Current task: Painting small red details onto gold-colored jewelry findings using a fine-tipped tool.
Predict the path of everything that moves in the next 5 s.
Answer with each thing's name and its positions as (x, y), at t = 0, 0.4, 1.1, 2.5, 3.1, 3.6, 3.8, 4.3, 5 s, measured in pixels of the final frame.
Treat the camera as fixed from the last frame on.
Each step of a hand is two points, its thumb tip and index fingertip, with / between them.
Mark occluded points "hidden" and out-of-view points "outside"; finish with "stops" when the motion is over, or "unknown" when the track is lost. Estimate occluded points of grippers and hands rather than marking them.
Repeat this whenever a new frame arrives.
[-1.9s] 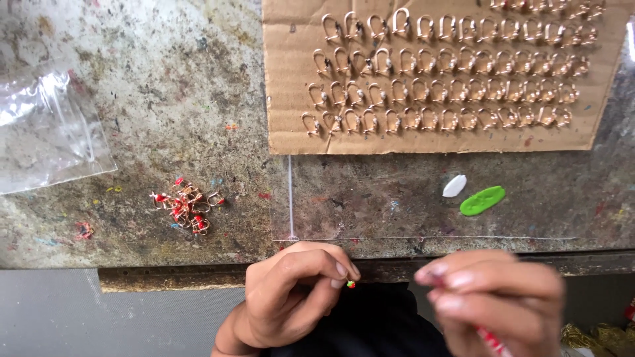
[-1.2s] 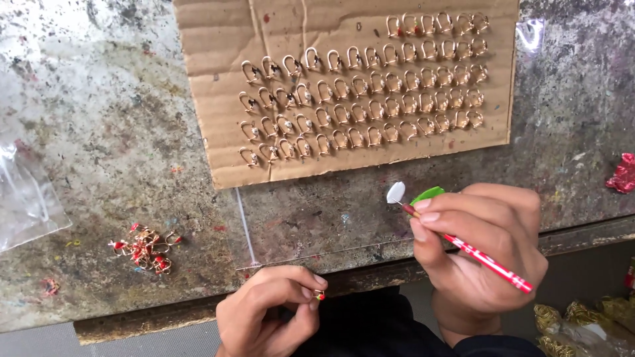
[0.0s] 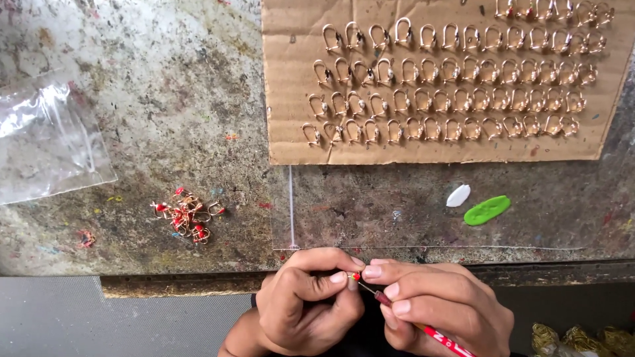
red and white fine-tipped tool: (422, 326) (420, 325) (421, 325) (558, 303) (560, 266) (438, 347) (431, 340) (427, 334) (427, 333)
gold earring clip with red and green charm: (354, 277) (354, 276) (355, 278) (364, 284) (365, 294) (354, 298) stops
left hand: (356, 276)/(336, 285) (355, 276)/(336, 283) (357, 277)/(338, 283) (357, 279)/(353, 282) (356, 289)/(354, 287) (340, 294)/(343, 286) stops
right hand: (383, 308)/(401, 309) (381, 306)/(398, 307) (385, 310)/(404, 308) (499, 267)/(510, 265) (504, 225)/(512, 228) (392, 336)/(405, 330) (391, 328)/(402, 323) stops

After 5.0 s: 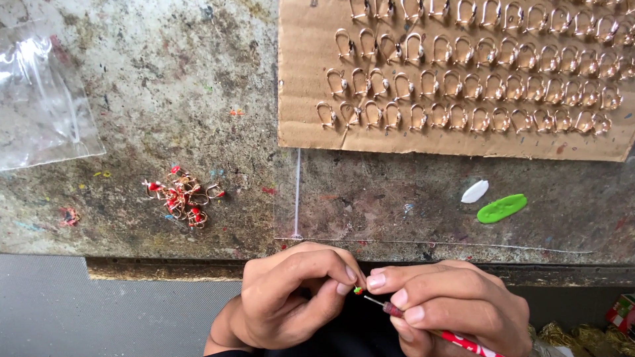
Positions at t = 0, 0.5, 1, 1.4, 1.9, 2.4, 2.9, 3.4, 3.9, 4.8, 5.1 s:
red and white fine-tipped tool: (439, 333) (429, 326) (427, 324) (427, 325) (441, 335) (459, 347) outside (529, 352) (543, 351) stops
gold earring clip with red and green charm: (358, 291) (359, 281) (359, 281) (359, 281) (358, 288) (357, 295) (375, 304) hidden hidden outside outside
left hand: (345, 283)/(348, 275) (343, 282)/(346, 271) (344, 282)/(346, 271) (343, 282)/(347, 271) (340, 283)/(347, 276) (342, 289)/(348, 284) (357, 297)/(362, 302) (446, 155)/(468, 175) outside outside outside
right hand: (400, 322)/(412, 316) (393, 316)/(407, 310) (392, 314)/(406, 309) (397, 316)/(408, 310) (412, 323)/(427, 321) (422, 332)/(444, 323) (503, 353)/(522, 344) (491, 327)/(504, 323) (508, 323)/(514, 320) stops

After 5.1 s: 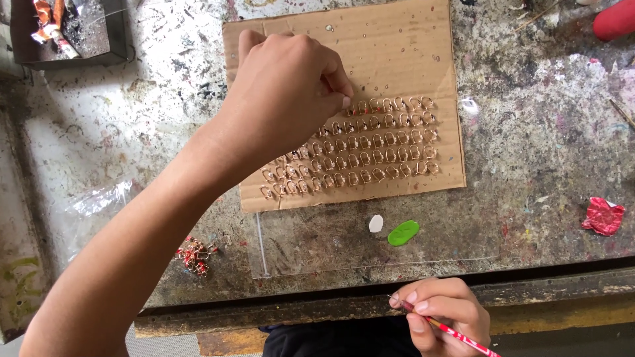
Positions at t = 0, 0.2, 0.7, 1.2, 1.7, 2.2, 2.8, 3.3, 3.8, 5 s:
red and white fine-tipped tool: (444, 328) (445, 328) (446, 327) (436, 318) (439, 317) (440, 317) (446, 316) (447, 315) (447, 316) (452, 321)
gold earring clip with red charm: hidden hidden hidden hidden hidden hidden (216, 253) (211, 254) (201, 261) hidden
small tangle of gold earring clips: hidden hidden hidden hidden (209, 247) (217, 247) (231, 249) (227, 248) (238, 254) (238, 254)
left hand: (336, 93)/(340, 107) (342, 89)/(342, 102) (236, 175)/(218, 190) (220, 274)/(191, 266) (196, 252)/(189, 244) (197, 251)/(201, 252) (223, 254)/(205, 257) (210, 260)/(204, 262) (197, 267)/(190, 273) (199, 281)/(201, 284)
right hand: (414, 314)/(421, 310) (413, 313)/(421, 310) (420, 317)/(426, 310) (418, 309)/(429, 308) (420, 305)/(431, 304) (420, 305)/(431, 304) (426, 306)/(436, 302) (428, 306)/(438, 301) (428, 307)/(439, 302) (424, 299)/(436, 300)

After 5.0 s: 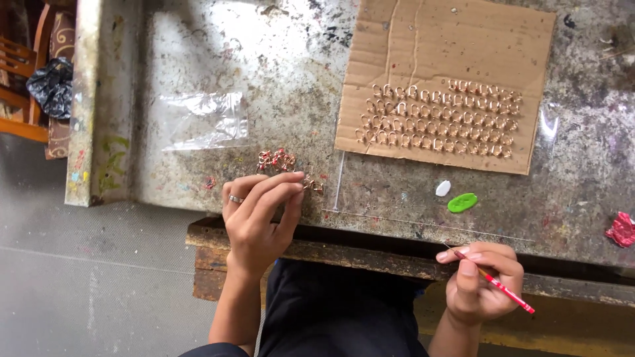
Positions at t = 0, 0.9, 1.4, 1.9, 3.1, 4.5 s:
red and white fine-tipped tool: (490, 279) (502, 290) outside outside (510, 241) (508, 244)
gold earring clip with red charm: hidden hidden hidden hidden (357, 247) (366, 238)
right hand: (468, 257)/(477, 261) (481, 274)/(480, 270) outside outside (497, 222)/(504, 229) (490, 223)/(500, 230)

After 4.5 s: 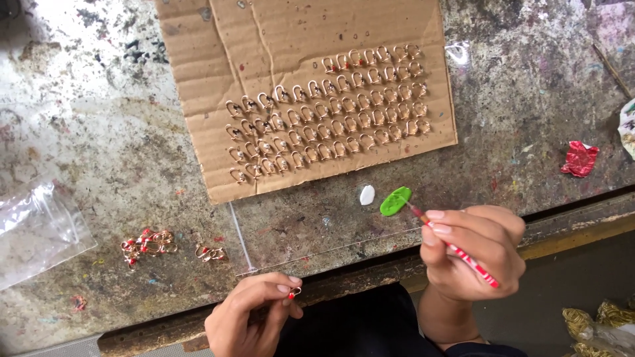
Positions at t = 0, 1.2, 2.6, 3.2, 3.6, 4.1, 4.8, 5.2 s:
red and white fine-tipped tool: (452, 246) (349, 309) (342, 310) stops
gold earring clip with red charm: (294, 293) (288, 297) stops
left hand: (285, 291)/(285, 295) (274, 294)/(279, 294) (272, 298)/(274, 296) stops
right hand: (427, 225)/(440, 228) (311, 308)/(319, 304) (308, 309)/(316, 304) stops

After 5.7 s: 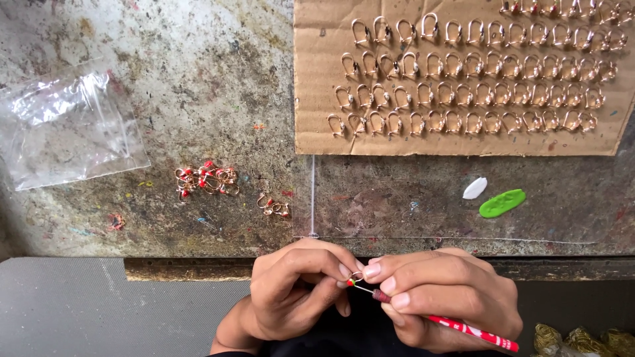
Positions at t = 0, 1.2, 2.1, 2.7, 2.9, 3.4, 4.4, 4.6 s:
red and white fine-tipped tool: (437, 318) (435, 318) (436, 317) (436, 316) (445, 320) (448, 316) (461, 326) (454, 325)
right hand: (389, 306)/(400, 302) (388, 305)/(399, 302) (389, 307)/(399, 301) (390, 309)/(401, 302) (405, 311)/(410, 302) (410, 302)/(413, 294) (414, 313)/(415, 307) (403, 309)/(410, 305)

